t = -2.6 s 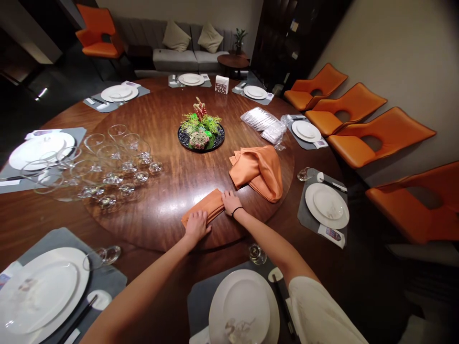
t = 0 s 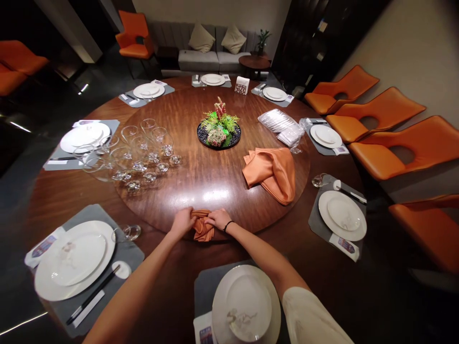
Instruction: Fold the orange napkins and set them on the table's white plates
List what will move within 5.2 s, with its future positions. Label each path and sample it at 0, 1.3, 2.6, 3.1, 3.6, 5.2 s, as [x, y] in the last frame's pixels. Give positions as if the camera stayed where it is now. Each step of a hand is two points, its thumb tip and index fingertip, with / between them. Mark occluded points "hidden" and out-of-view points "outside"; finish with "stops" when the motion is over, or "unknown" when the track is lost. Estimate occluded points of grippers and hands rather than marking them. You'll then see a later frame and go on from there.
orange cloth napkin: [202, 225] [215, 241] [21, 265] [38, 264] [45, 264] [16, 289]
left hand: [196, 217]/[195, 216] [220, 242]/[215, 235] [43, 263]/[40, 254] [45, 271]/[45, 260] [55, 265]/[49, 256] [124, 339]/[132, 332]
right hand: [204, 221]/[209, 221] [223, 247]/[228, 235] [64, 248]/[66, 246] [77, 244]/[78, 245] [72, 247]/[77, 246] outside

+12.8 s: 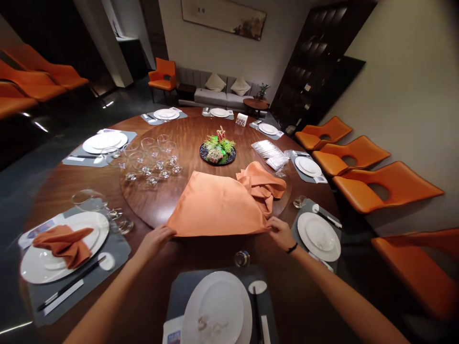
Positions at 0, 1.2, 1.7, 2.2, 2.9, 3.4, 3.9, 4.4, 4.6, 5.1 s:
orange cloth napkin: [217, 206] [194, 207] [197, 208] [205, 214] [210, 214] [207, 209] [207, 209] [208, 208] [209, 208] [205, 206]
left hand: [172, 237]/[176, 237] [142, 228]/[136, 233] [141, 223]/[138, 228] [149, 220]/[143, 223] [205, 196]/[202, 198] [200, 186]/[201, 184] [204, 182]/[205, 182] [212, 200]/[214, 193] [213, 195]/[212, 186] [211, 221]/[214, 211]
right hand: [269, 230]/[265, 232] [238, 217]/[235, 209] [241, 223]/[240, 220] [257, 225]/[256, 225] [251, 222]/[255, 227] [249, 213]/[251, 215] [250, 209]/[251, 212] [226, 220]/[224, 210] [220, 230]/[215, 218] [221, 230]/[215, 220]

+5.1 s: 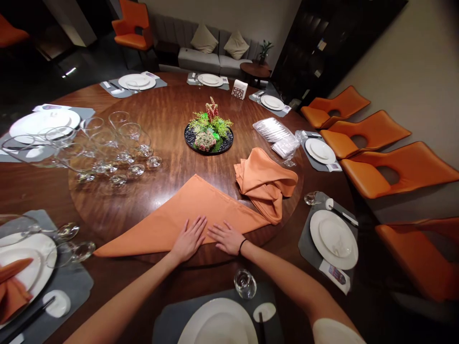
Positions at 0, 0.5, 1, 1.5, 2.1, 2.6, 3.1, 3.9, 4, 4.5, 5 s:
orange cloth napkin: [194, 214] [194, 217] [196, 232] [200, 231] [202, 221] [203, 225] [204, 220] [199, 219] stops
left hand: [202, 235]/[207, 220] [115, 259]/[136, 247] [101, 275]/[111, 269] [156, 233]/[156, 216] [198, 187]/[195, 191] [200, 190]/[202, 181] [200, 189]/[198, 177] [187, 258]/[199, 256] [192, 263]/[201, 258] [196, 267]/[201, 262] [195, 266]/[202, 266]
right hand: [216, 247]/[209, 233] [263, 224]/[252, 222] [278, 231]/[268, 230] [239, 203]/[236, 196] [202, 189]/[203, 187] [197, 206]/[193, 200] [198, 272]/[186, 274] [213, 268]/[201, 264] [213, 268]/[201, 263] [215, 266]/[208, 256] [215, 266]/[206, 255]

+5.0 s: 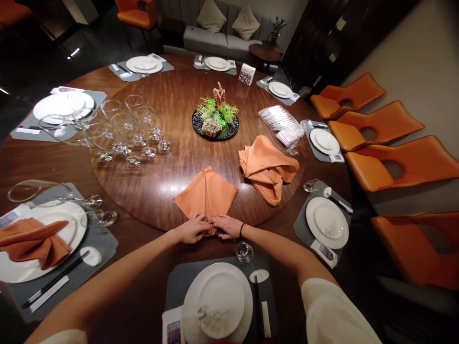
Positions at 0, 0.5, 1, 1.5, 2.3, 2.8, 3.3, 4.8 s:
left hand: [204, 234]/[209, 235] [207, 189]/[203, 182] [206, 176]/[203, 174] [211, 188]/[215, 179] [200, 199]/[201, 192] [188, 210]/[199, 208] [192, 210]/[196, 210] [201, 204]/[201, 204]
right hand: [220, 237]/[212, 228] [218, 216]/[212, 205] [218, 217]/[211, 207] [204, 221]/[195, 215] [219, 229]/[209, 218] [227, 202]/[220, 204] [231, 201]/[231, 204] [221, 198]/[220, 198]

